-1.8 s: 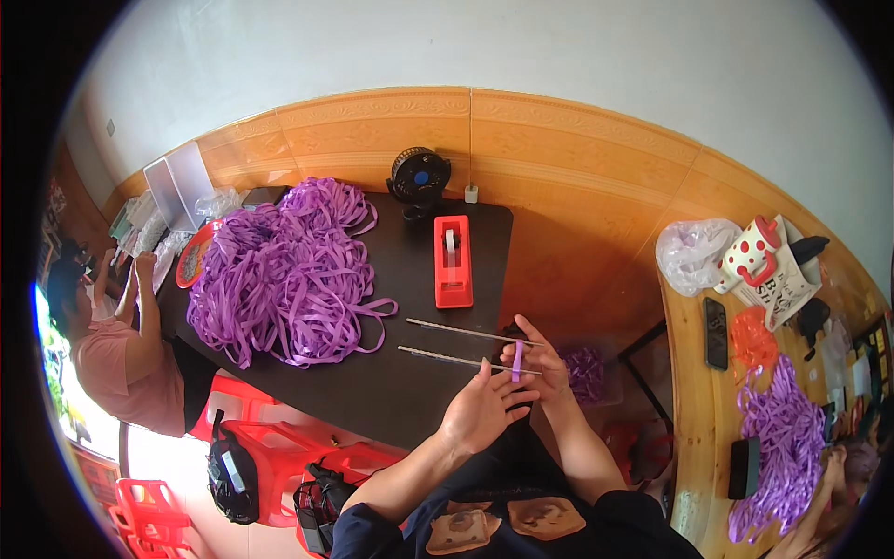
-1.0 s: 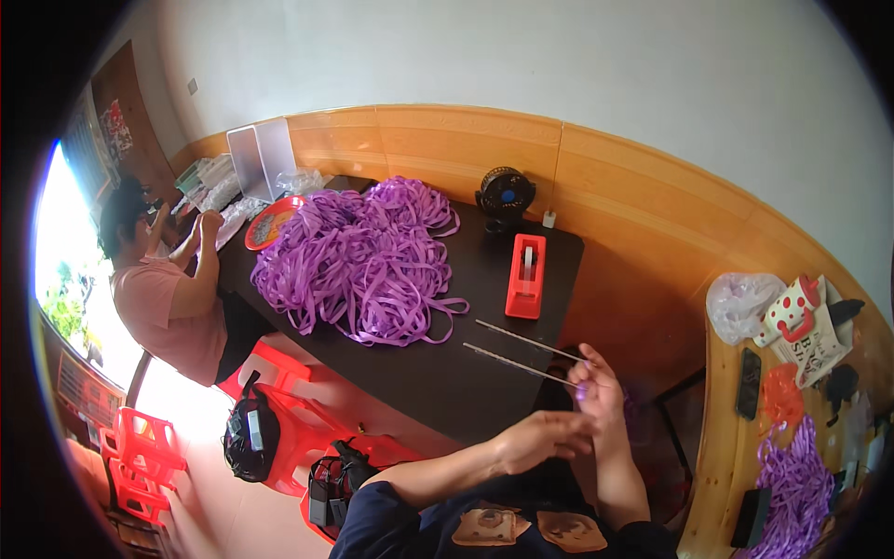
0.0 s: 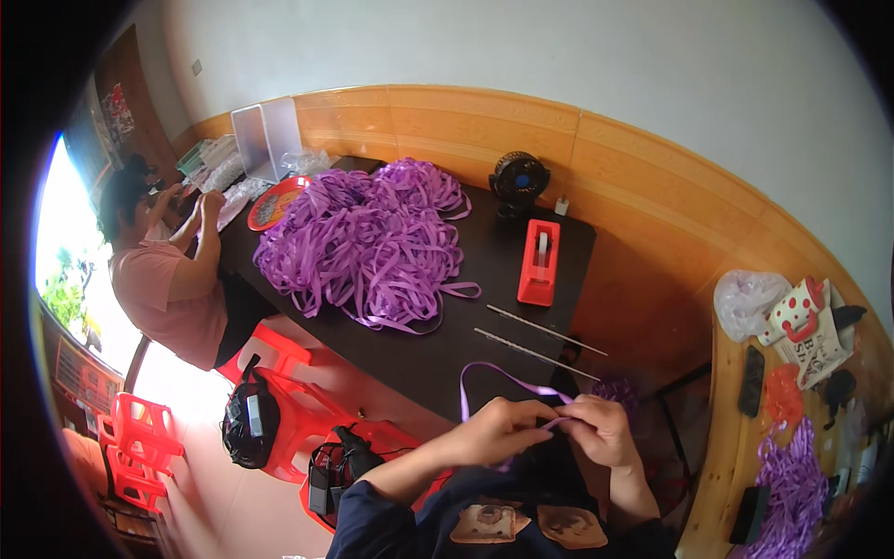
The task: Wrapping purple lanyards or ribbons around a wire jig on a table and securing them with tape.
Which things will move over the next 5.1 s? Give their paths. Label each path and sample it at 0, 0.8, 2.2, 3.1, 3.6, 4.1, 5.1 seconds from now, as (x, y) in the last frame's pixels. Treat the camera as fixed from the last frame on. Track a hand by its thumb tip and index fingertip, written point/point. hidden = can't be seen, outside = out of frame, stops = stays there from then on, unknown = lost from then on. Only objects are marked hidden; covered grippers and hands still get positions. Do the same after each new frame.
purple ribbon lanyard: (514, 382) (627, 403) (584, 443) (597, 436) (599, 385) (581, 358) (559, 405)
left hand: (546, 441)/(552, 428) (605, 439)/(616, 432) (586, 443)/(586, 440) (582, 440)/(584, 445) (595, 399)/(597, 401) (576, 378)/(579, 376) (540, 463)/(550, 462)
right hand: (562, 424)/(560, 413) (642, 410)/(647, 404) (596, 439)/(600, 436) (618, 431)/(620, 425) (614, 361)/(613, 356) (588, 337)/(588, 330) (530, 477)/(526, 474)

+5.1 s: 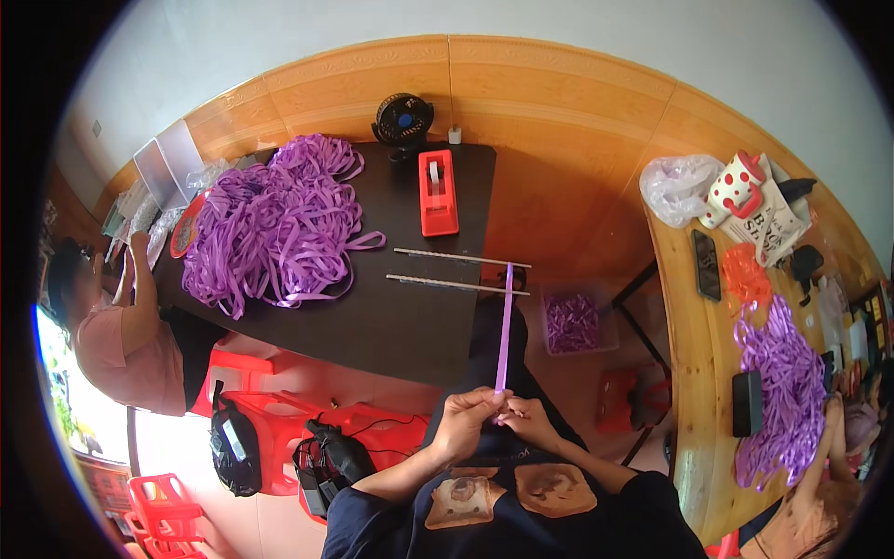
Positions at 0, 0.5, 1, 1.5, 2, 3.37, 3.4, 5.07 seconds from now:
purple ribbon lanyard: (504, 335) (502, 342) (501, 349) (505, 344) (506, 342) (509, 330) (505, 318) (508, 304)
left hand: (497, 399)/(508, 396) (493, 422)/(500, 409) (497, 388)/(495, 377) (501, 376)/(501, 368) (500, 371)/(502, 371) (493, 380)/(507, 367) (494, 380)/(508, 367) (508, 308)/(517, 305)
right hand: (501, 417)/(497, 416) (492, 431)/(486, 430) (488, 440)/(484, 438) (488, 433)/(496, 433) (497, 426)/(509, 422) (520, 309)/(510, 295) (526, 296)/(512, 285) (530, 354)/(533, 346)

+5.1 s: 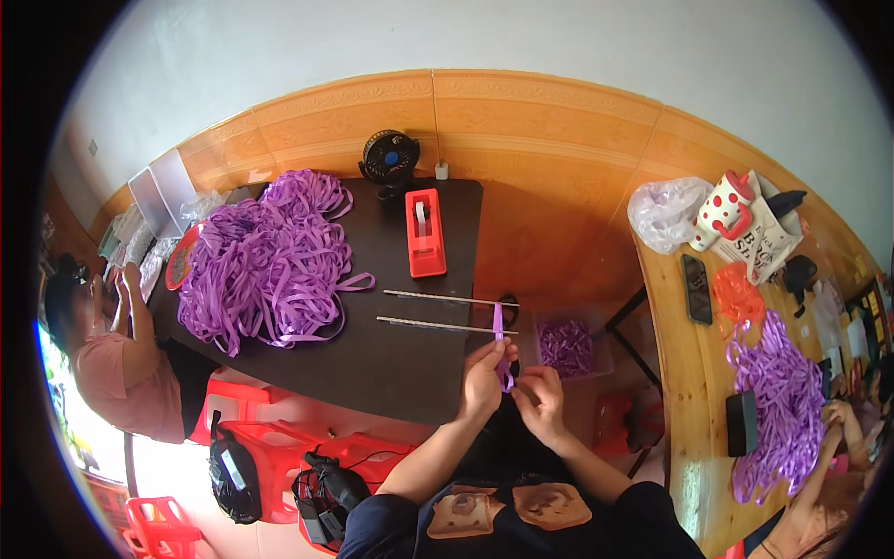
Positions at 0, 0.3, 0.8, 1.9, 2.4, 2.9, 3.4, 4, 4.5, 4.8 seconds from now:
purple ribbon lanyard: (500, 340) (501, 350) (498, 353) (497, 353) (504, 300) (504, 327) (496, 322) stops
left hand: (500, 343)/(510, 340) (501, 348)/(508, 340) (496, 390)/(502, 387) (489, 417)/(500, 408) (510, 371)/(512, 358) (503, 322)/(501, 309) (498, 331)/(505, 326) (504, 341)/(508, 331) (470, 329)/(505, 332) (457, 322)/(504, 332)
right hand: (523, 388)/(526, 380) (502, 416)/(505, 402) (497, 438)/(489, 411) (495, 377)/(493, 367) (501, 281)/(512, 292) (504, 318)/(497, 319) (502, 352)/(503, 338) (499, 348)/(494, 352) (500, 344)/(495, 348) (532, 312)/(527, 313)

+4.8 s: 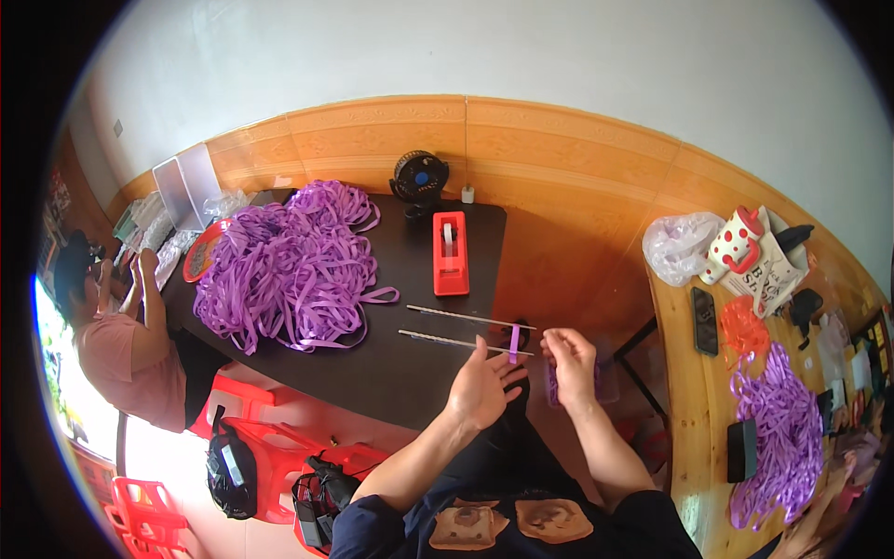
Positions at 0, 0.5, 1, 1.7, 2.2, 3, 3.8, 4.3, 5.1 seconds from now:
right hand: (550, 335)/(545, 336) (455, 263)/(463, 265) (457, 278)/(462, 283) (526, 309)/(528, 320) (523, 340)/(530, 346) (516, 341)/(529, 341) (519, 347)/(508, 348) (520, 340)/(513, 321) (522, 339)/(520, 309)

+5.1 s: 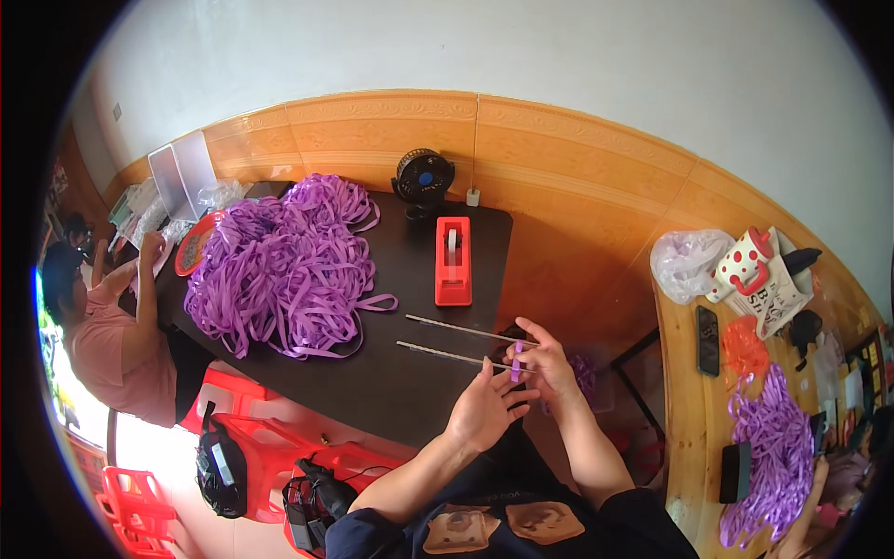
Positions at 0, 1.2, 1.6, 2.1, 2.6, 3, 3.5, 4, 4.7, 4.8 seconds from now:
purple ribbon lanyard: (517, 362) (516, 361) (516, 361) (514, 361) (516, 365) (528, 369) (590, 367) hidden hidden hidden
purple ribbon lanyard: hidden hidden hidden hidden hidden hidden (334, 343) (405, 380) (561, 413) (554, 425)
left hand: (484, 362)/(527, 370) (482, 362)/(526, 371) (482, 360)/(527, 371) (483, 364)/(522, 372) (514, 445)/(539, 439) (385, 404)/(404, 395) (366, 361)/(356, 355) (482, 418)/(488, 412) (520, 425)/(530, 437) (525, 416)/(538, 429)
right hand: (521, 355)/(520, 322) (536, 332)/(509, 324) (530, 358)/(511, 328) (538, 354)/(516, 325) (526, 349)/(519, 329) (538, 351)/(534, 329) (598, 352)/(596, 333) (532, 408)/(531, 384) (629, 391)/(634, 364) (590, 411)/(594, 378)

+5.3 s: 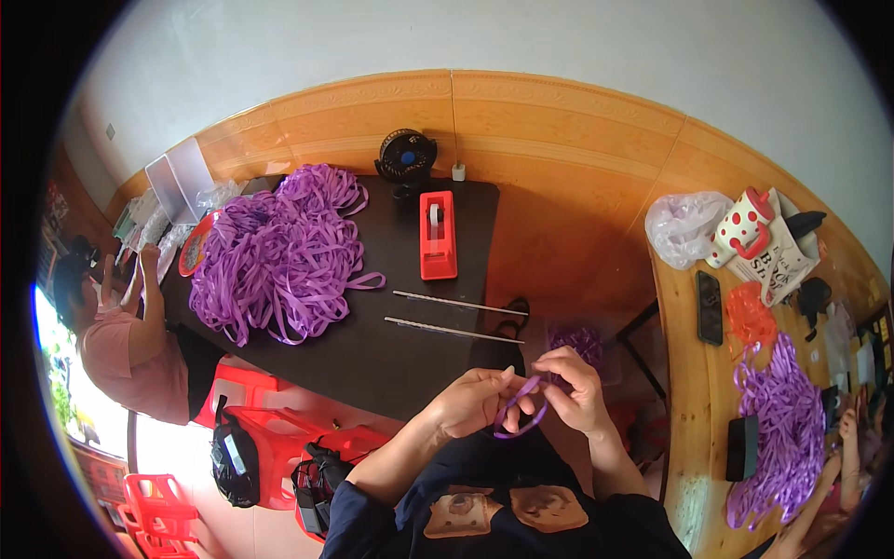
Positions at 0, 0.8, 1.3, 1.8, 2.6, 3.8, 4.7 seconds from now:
purple ribbon lanyard: (521, 405) (532, 340) (513, 318) (512, 359) (502, 387) (507, 393) (499, 390)
left hand: (506, 369)/(535, 390) (528, 361)/(538, 359) (513, 338)/(519, 336) (510, 400)/(516, 398) (494, 439)/(499, 432) (511, 350)/(514, 350) (505, 350)/(515, 351)
right hand: (548, 382)/(540, 369) (546, 312)/(539, 307) (522, 293)/(517, 292) (509, 393)/(509, 390) (488, 466)/(485, 461) (499, 479)/(494, 475) (482, 466)/(485, 464)

